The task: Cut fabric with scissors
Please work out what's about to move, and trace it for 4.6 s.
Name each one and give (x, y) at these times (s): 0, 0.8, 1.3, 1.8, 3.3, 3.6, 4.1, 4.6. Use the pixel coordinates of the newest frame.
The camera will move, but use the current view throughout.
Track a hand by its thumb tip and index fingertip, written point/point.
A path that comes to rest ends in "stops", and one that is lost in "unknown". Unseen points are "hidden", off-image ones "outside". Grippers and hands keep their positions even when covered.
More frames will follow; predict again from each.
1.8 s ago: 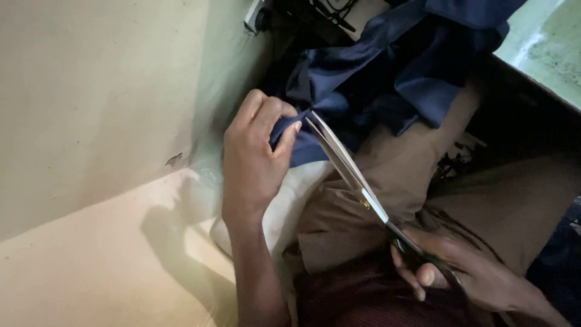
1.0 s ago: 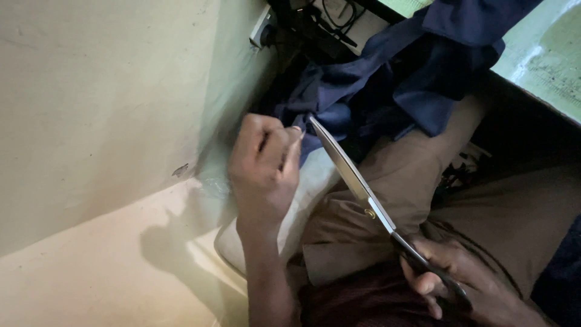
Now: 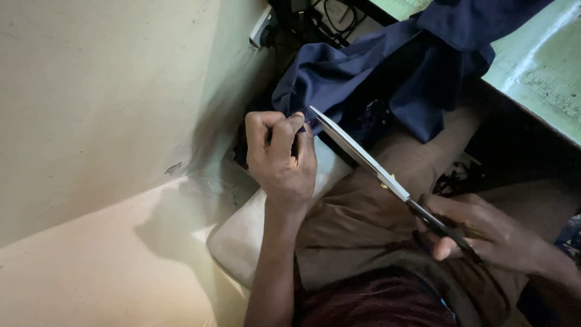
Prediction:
large black-handled tailor's scissors: (389, 182) (425, 175) (422, 176) (419, 184) outside (470, 176) (374, 221) (380, 212)
long strip of joined navy fabric: (390, 73) (398, 76) (414, 68) (427, 66) (444, 160) (382, 142) (393, 140) (383, 123)
left hand: (295, 115)/(301, 123) (327, 106)/(338, 84) (363, 83)/(363, 78) (365, 89)/(363, 92) (283, 266)/(265, 239) (293, 153)/(286, 150) (279, 156)/(283, 147) (282, 149)/(282, 161)
right hand: (428, 245)/(434, 242) (457, 242)/(454, 247) (469, 241)/(425, 247) (474, 257)/(433, 260) outside/(530, 262) (486, 250)/(469, 263) (423, 291)/(406, 284) (421, 282)/(424, 271)

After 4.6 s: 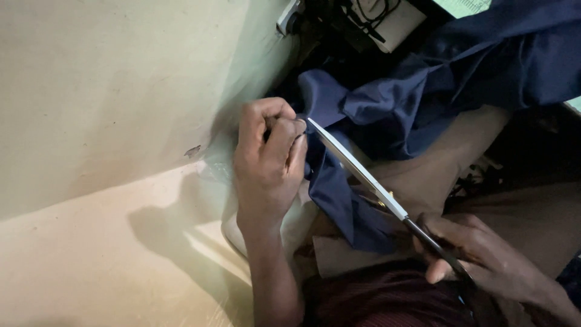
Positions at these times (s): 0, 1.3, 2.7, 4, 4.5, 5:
large black-handled tailor's scissors: (388, 200) (462, 205) (441, 201) (417, 174) (440, 176) (448, 171)
long strip of joined navy fabric: (399, 104) (472, 52) (560, 19) (419, 61) (436, 56) (472, 52)
left hand: (296, 126)/(295, 137) (337, 136)/(338, 140) (379, 95)/(377, 109) (325, 98)/(329, 108) (352, 104)/(355, 85) (392, 74)/(395, 68)
right hand: (425, 270)/(428, 262) (473, 278)/(467, 282) (462, 283)/(457, 296) (452, 231)/(454, 235) (464, 240)/(476, 246) (498, 239)/(453, 246)

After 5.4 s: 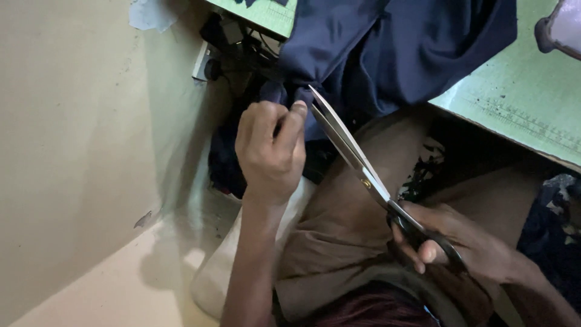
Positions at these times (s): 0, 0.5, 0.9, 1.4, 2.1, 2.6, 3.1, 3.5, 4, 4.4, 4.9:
large black-handled tailor's scissors: (373, 183) (377, 186) (386, 186) (390, 162) (396, 155) (448, 156) (563, 175) (396, 205) (354, 224) (360, 228) (369, 223)
long strip of joined navy fabric: (368, 64) (370, 61) (370, 64) (368, 63) (373, 61) (387, 59) (415, 143) (326, 139) (332, 117) (326, 115) (322, 110)
left hand: (298, 101)/(298, 112) (303, 103)/(303, 112) (298, 99)/(304, 99) (294, 79)/(303, 84) (282, 86)/(294, 107) (350, 54)/(334, 49) outside (282, 162)/(279, 157) (284, 152)/(283, 153) (280, 155)/(281, 169) (274, 149)/(273, 147)
right hand: (423, 251)/(403, 250) (412, 257)/(409, 257) (420, 254)/(429, 258) (430, 229)/(420, 232) (432, 218)/(441, 211) (485, 233)/(472, 237) outside/(525, 269) (434, 282)/(432, 283) (400, 297)/(390, 294) (404, 306)/(396, 297) (409, 298)/(411, 294)

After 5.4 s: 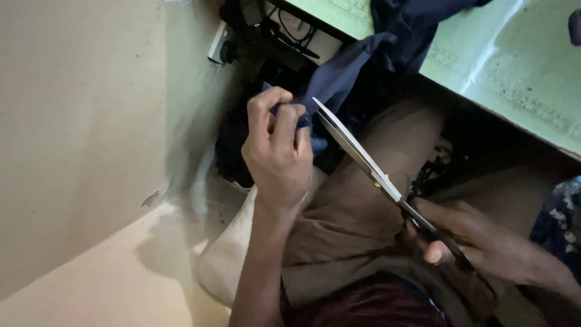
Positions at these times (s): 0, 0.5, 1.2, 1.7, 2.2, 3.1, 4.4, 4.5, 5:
large black-handled tailor's scissors: (384, 183) (397, 170) (429, 158) (413, 168) (412, 173) (439, 173) (558, 171) (575, 171) (415, 185)
long strip of joined navy fabric: (354, 64) (345, 64) (371, 66) (391, 51) (395, 47) (393, 32) outside (504, 44) (324, 159)
left hand: (286, 118)/(302, 115) (282, 120)/(292, 121) (343, 84)/(327, 88) (343, 62)/(348, 69) (353, 64)/(353, 74) (381, 43)/(371, 15) (461, 62)/(411, 73) (404, 217)/(343, 208) (251, 155)/(244, 153)
right hand: (430, 250)/(418, 245) (437, 231)/(439, 221) (461, 227)/(448, 231) (466, 237)/(436, 244) (453, 254)/(433, 248) (468, 245)/(456, 256) (569, 255)/(504, 254) outside/(512, 258) (445, 265)/(432, 267)

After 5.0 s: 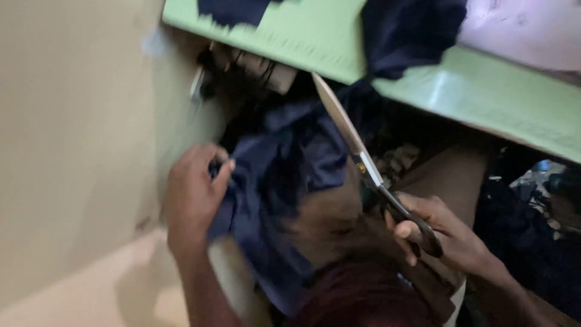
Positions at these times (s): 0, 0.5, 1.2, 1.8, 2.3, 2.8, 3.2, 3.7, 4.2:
large black-handled tailor's scissors: (367, 168) (310, 216) (325, 208) (320, 206) (346, 202) (339, 202) (326, 213) (333, 217) (341, 213)
long strip of joined navy fabric: (295, 163) (309, 138) (294, 132) (288, 132) (286, 128) (332, 122) (331, 121) (325, 122) (320, 118)
left hand: (231, 166)/(225, 166) (211, 164)/(216, 166) (195, 167)/(208, 172) (188, 168)/(203, 176) (193, 164)/(199, 177) (255, 157)/(255, 163) (259, 158)/(254, 154) (253, 155)/(254, 158) (244, 149)/(246, 150)
right hand: (398, 227)/(397, 239) (346, 267)/(358, 269) (376, 264)/(365, 241) (363, 262)/(372, 243) (391, 249)/(401, 239) (373, 252)/(382, 263) (366, 255)/(368, 271) (368, 276)/(375, 278) (377, 261)/(387, 279)

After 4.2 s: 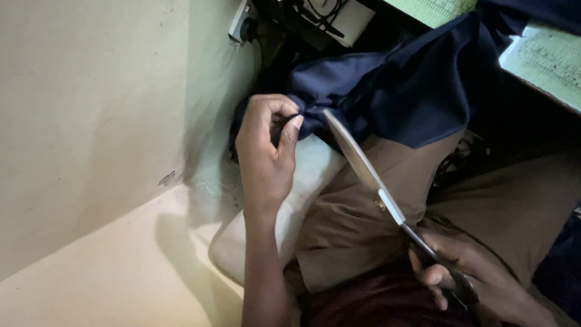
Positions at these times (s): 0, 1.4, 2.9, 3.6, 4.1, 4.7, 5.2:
large black-handled tailor's scissors: (388, 203) (399, 189) (404, 191) (417, 164) (432, 159) (460, 175) (491, 177)
long strip of joined navy fabric: (404, 91) (393, 80) (427, 68) (427, 65) (418, 60) (414, 60) (458, 12)
left hand: (297, 115)/(296, 115) (301, 109)/(302, 103) (351, 88)/(348, 93) (336, 67)/(352, 82) (340, 65)/(350, 85) (374, 62)/(367, 51) outside
right hand: (427, 270)/(425, 284) (434, 255)/(444, 257) (433, 264)/(427, 265) (453, 239)/(437, 233) (460, 229)/(461, 219) (493, 249)/(479, 250) (504, 238)/(461, 238)

